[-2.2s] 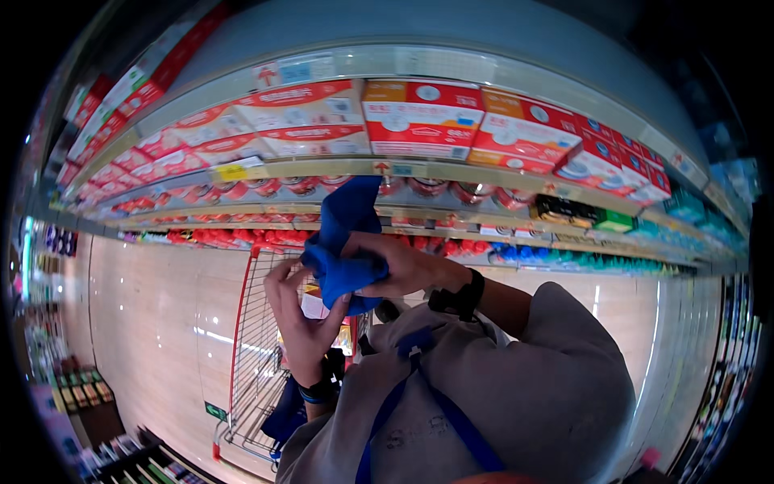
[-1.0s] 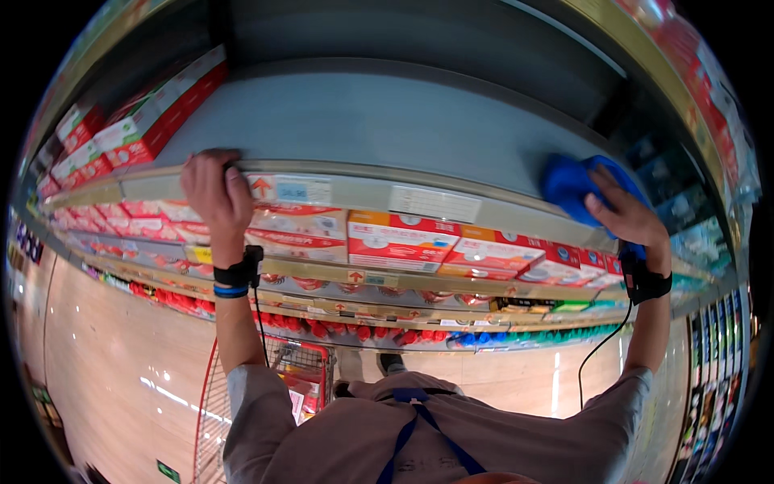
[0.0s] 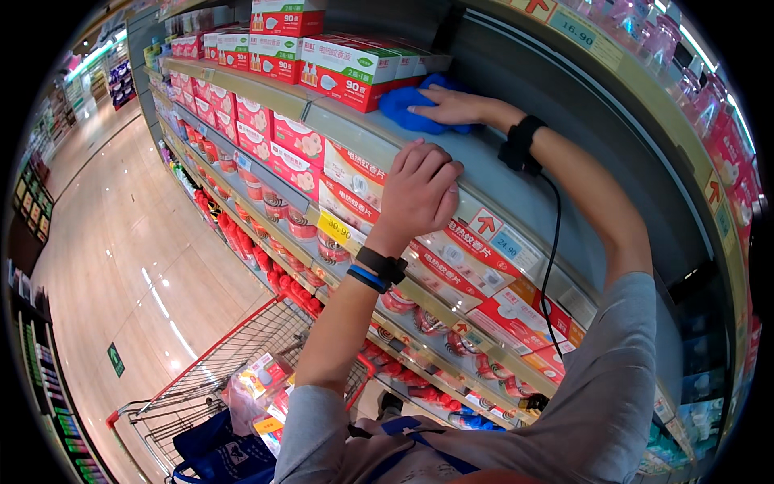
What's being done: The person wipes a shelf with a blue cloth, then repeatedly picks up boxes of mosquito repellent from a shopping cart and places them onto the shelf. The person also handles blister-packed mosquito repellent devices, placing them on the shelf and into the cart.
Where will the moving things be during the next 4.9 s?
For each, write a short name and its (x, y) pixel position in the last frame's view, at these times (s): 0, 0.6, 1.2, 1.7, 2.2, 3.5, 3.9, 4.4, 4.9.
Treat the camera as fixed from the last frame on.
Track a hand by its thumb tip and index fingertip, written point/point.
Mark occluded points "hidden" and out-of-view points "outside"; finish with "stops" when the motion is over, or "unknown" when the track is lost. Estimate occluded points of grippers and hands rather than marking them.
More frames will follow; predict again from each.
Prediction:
blue cloth: (417, 106) (477, 107) (505, 124) (467, 129) (438, 124) (624, 281) (657, 326) (662, 306) (594, 234)
left hand: (450, 184)/(457, 169) (456, 190)/(462, 173) (460, 188)/(466, 172) (445, 182)/(452, 166) (447, 180)/(454, 140) (432, 171)/(433, 154) (430, 169)/(428, 154) (423, 172)/(422, 155) (419, 168)/(424, 161)
right hand: (409, 109)/(411, 95) (457, 102)/(465, 94) (497, 122)/(499, 113) (470, 126)/(468, 125) (441, 152)/(414, 93) (634, 315)/(644, 295) (661, 332)/(668, 325) (681, 308)/(686, 300) (614, 254)/(610, 213)

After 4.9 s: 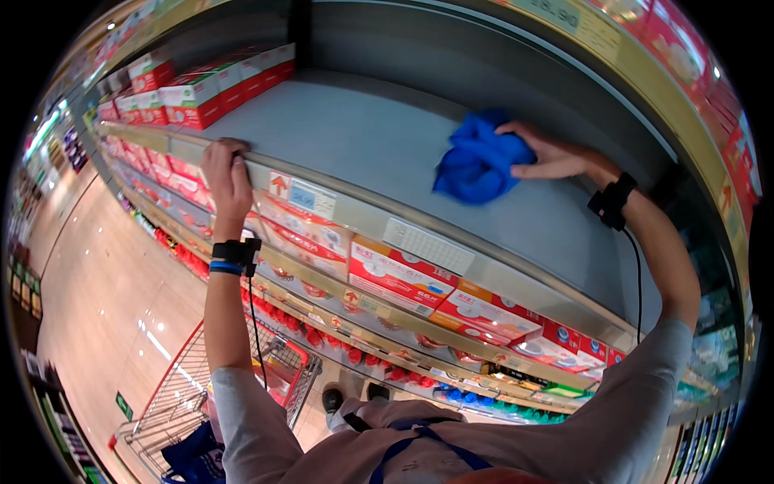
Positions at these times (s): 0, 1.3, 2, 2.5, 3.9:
blue cloth: (481, 160) (391, 90) (460, 111) (454, 185) (637, 238)
left hand: (239, 158)/(244, 149) (254, 165)/(260, 148) (242, 162)/(253, 132) (237, 161)/(244, 136) (353, 158)/(367, 160)
right hand: (511, 175)/(500, 131) (394, 93)/(418, 72) (463, 119)/(481, 93) (476, 209)/(488, 173) (641, 239)/(631, 209)

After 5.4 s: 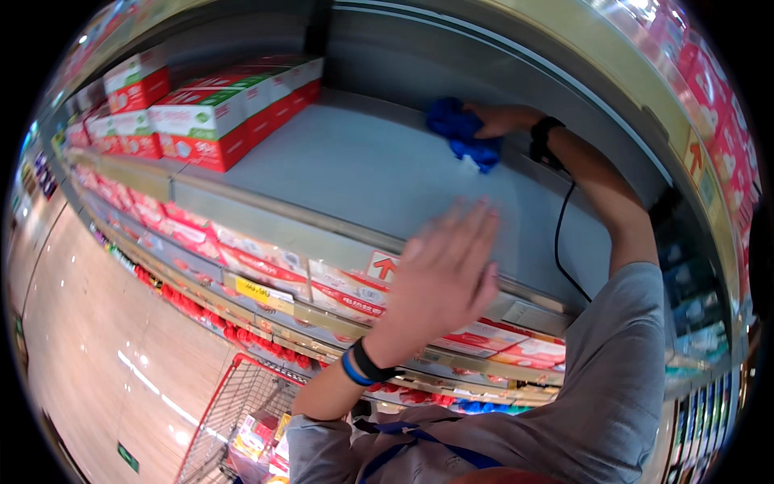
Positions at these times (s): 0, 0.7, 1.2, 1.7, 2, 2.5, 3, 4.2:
blue cloth: (463, 131) (413, 116) (497, 143) (642, 248) (644, 265) (652, 293) (663, 317) (462, 234)
left hand: (485, 264)/(490, 210) (356, 220)/(350, 217) (335, 216)/(338, 218) (319, 213)/(321, 211) (287, 206)/(295, 201) (481, 268)/(466, 240) (480, 266)/(469, 243) (457, 378)/(427, 323)
right hand: (473, 139)/(464, 115) (430, 122)/(411, 95) (504, 148)/(501, 123) (640, 256)/(646, 243) (646, 272)/(645, 246) (654, 295)/(651, 266) (666, 325)/(665, 294) (512, 246)/(476, 239)

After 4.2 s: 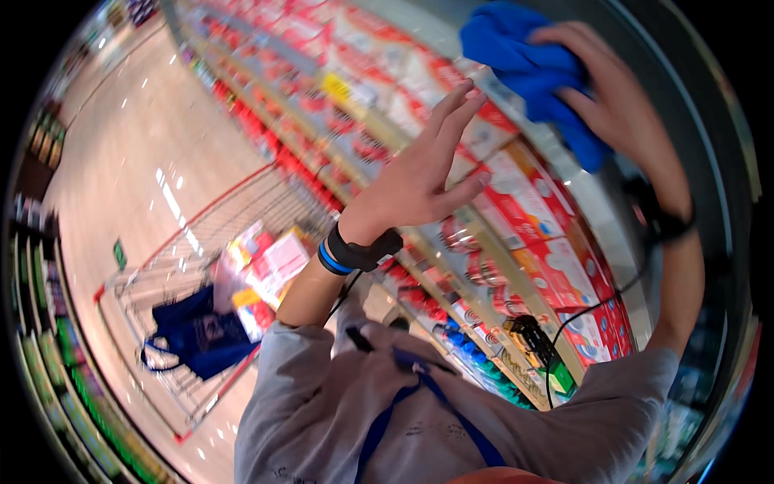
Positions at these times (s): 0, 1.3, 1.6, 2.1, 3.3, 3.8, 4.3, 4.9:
blue cloth: (532, 70) (229, 290) (229, 290) (229, 290) (229, 290) (229, 290) hidden hidden
red and yellow mosquito repellent pack: (281, 259) (251, 286) (237, 317) (228, 318) (284, 246) (326, 240) (332, 191) (581, 62)
red and yellow mosquito repellent pack: hidden (264, 251) (295, 257) (300, 253) (369, 235) (428, 265) (505, 301) (676, 284)
left hand: (487, 180)/(481, 96) (265, 301)/(257, 290) (214, 337)/(225, 316) (200, 334)/(215, 316) (238, 259)/(257, 248) (275, 245)/(293, 233) (295, 205)/(313, 183) (584, 31)/(556, 33)
right hand: (570, 81)/(540, 41) (282, 296)/(264, 261) (293, 266)/(293, 240) (298, 276)/(305, 241) (411, 232)/(383, 215) (472, 279)/(440, 250) (491, 334)/(497, 282) (642, 298)/(683, 306)

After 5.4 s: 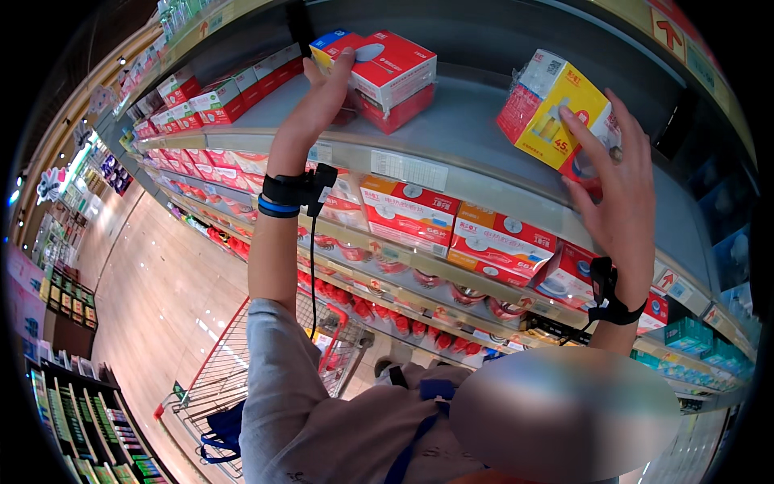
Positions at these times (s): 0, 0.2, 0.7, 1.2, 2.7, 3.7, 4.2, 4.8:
red and yellow mosquito repellent pack: (377, 79) (382, 93) (365, 95) (329, 98) (318, 93) (363, 120) stops
red and yellow mosquito repellent pack: (559, 117) (547, 123) (500, 115) (473, 110) (421, 98) (499, 123) stops
red and yellow mosquito repellent pack: hidden hidden hidden hidden hidden (305, 345) (305, 345) (332, 344)
left hand: (353, 52)/(321, 60) (355, 57)/(317, 50) (385, 97)/(383, 57) (405, 102)/(398, 63) (358, 96)/(358, 60) (342, 278)/(342, 257) (303, 392)/(281, 389) (314, 366)/(282, 376)
right hand: (579, 172)/(565, 118) (568, 168)/(547, 112) (546, 158)/(533, 93) (512, 129)/(527, 83) (472, 112)/(481, 70) (453, 265)/(458, 245) (321, 343)/(316, 333) (338, 362)/(335, 329)

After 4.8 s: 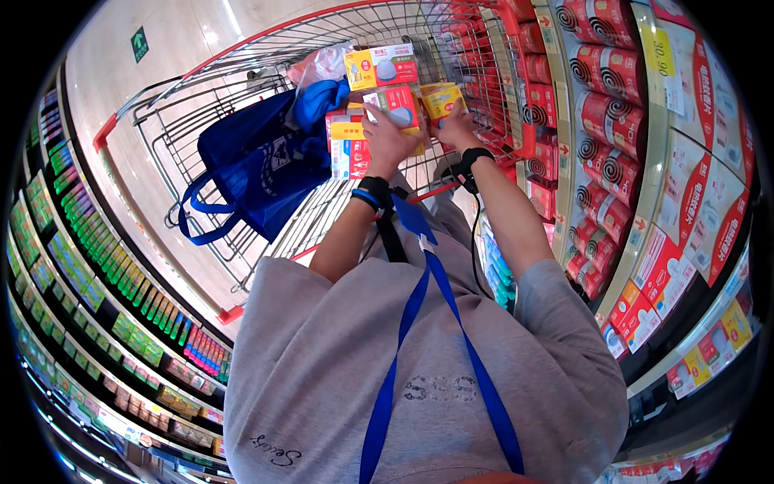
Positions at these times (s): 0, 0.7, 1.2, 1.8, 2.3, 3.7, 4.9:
red and yellow mosquito repellent pack: (394, 115) (406, 129) (556, 196) (605, 184) (708, 355) (727, 330) (715, 368)
red and yellow mosquito repellent pack: (443, 109) (480, 106) (626, 232) (628, 298) (659, 406) (689, 374) (688, 386)
left hand: (424, 133)/(362, 104) (375, 138)/(362, 112) (467, 186)/(501, 141) (532, 232)/(552, 162) (701, 306)/(734, 358) unknown
right hand: (431, 132)/(460, 98) (475, 118)/(516, 78) (616, 275)/(633, 232) (588, 325)/(609, 305) (650, 384)/(652, 421) (680, 366)/(698, 389) (652, 373)/(665, 383)

